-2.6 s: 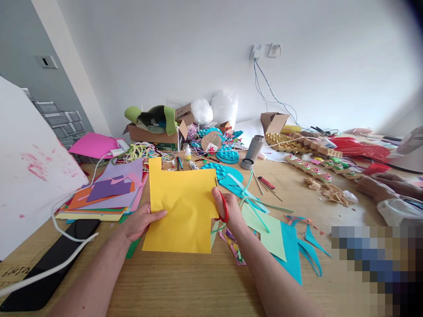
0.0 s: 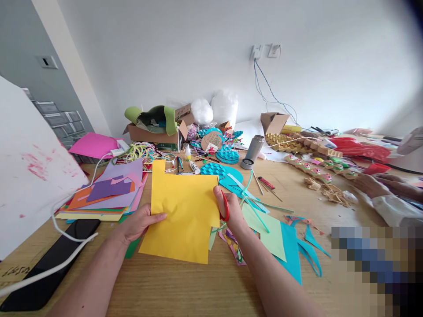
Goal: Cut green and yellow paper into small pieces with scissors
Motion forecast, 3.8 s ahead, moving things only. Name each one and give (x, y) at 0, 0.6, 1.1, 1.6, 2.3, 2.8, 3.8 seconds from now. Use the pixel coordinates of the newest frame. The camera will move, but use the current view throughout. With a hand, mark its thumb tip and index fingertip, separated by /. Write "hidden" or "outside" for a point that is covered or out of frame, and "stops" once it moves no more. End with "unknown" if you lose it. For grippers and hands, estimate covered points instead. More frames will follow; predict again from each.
yellow paper sheet: (180, 216) (180, 218) (166, 192) (150, 181) (167, 186) (184, 182) (180, 186)
left hand: (168, 216)/(175, 207) (166, 218)/(174, 212) (156, 203)/(159, 194) (147, 196)/(149, 186) (158, 197)/(158, 189) (164, 193)/(167, 192) (165, 196)/(168, 190)
right hand: (210, 188)/(215, 208) (210, 188)/(214, 212) (236, 177)/(222, 202) (218, 188)/(222, 201) (210, 194)/(210, 194) (207, 196)/(212, 201) (208, 195)/(212, 201)

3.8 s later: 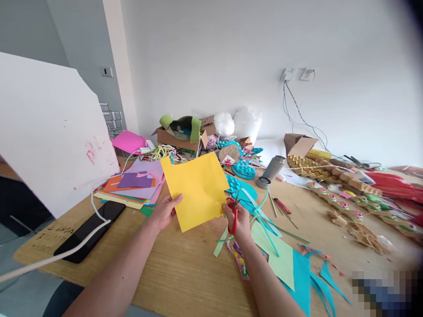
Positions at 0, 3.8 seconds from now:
yellow paper sheet: (198, 190) (182, 180)
red-handled scissors: (234, 215) (192, 271)
left hand: (185, 195)/(186, 191) (176, 189)/(176, 182)

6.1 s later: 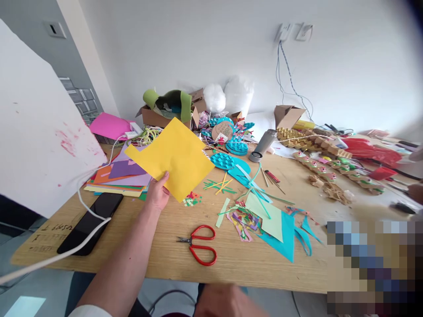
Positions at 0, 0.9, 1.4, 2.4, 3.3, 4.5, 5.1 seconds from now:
yellow paper sheet: (173, 158) (180, 165) (190, 170) (191, 198) (194, 172) (185, 168) (195, 181)
red-handled scissors: (198, 243) (257, 174) (229, 193) (233, 193) (236, 189) (245, 178) (235, 191)
left hand: (171, 172)/(169, 165) (174, 175)/(171, 166) (181, 178)/(179, 171) (177, 181)/(177, 183) (186, 181)/(184, 173) (175, 173)/(175, 169) (183, 180)/(183, 174)
right hand: (196, 311)/(189, 290) (254, 161)/(255, 162) (222, 184)/(229, 172) (225, 185)/(230, 172) (225, 182)/(231, 174) (245, 165)/(237, 162) (223, 182)/(226, 173)

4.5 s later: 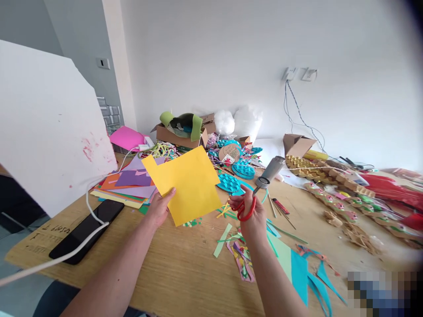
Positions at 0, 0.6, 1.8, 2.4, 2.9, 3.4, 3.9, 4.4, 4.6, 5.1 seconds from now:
yellow paper sheet: (188, 185) (196, 199) (179, 182) (186, 189) (189, 192) (190, 194) stops
red-handled scissors: (249, 203) (237, 217) (235, 206) (227, 218) stops
left hand: (178, 189)/(178, 184) (184, 196)/(186, 190) (173, 188)/(170, 180) (178, 191)/(176, 186) (181, 193)/(178, 186) (183, 195)/(181, 188) stops
right hand: (249, 190)/(241, 185) (225, 204)/(229, 195) (226, 203)/(229, 210) (216, 211)/(222, 224) stops

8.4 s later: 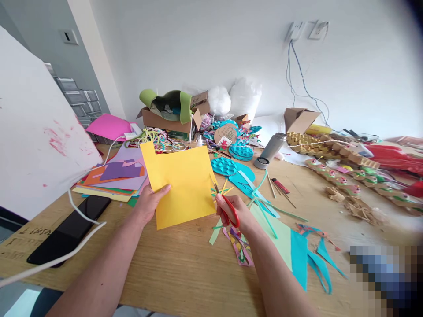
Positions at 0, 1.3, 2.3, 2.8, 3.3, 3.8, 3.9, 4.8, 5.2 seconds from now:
yellow paper sheet: (182, 187) (186, 191) (188, 192) (187, 192) (186, 191) (189, 196) stops
left hand: (173, 186)/(172, 180) (176, 190)/(175, 180) (177, 191)/(179, 185) (177, 191)/(178, 184) (177, 190)/(175, 180) (179, 193)/(180, 185) stops

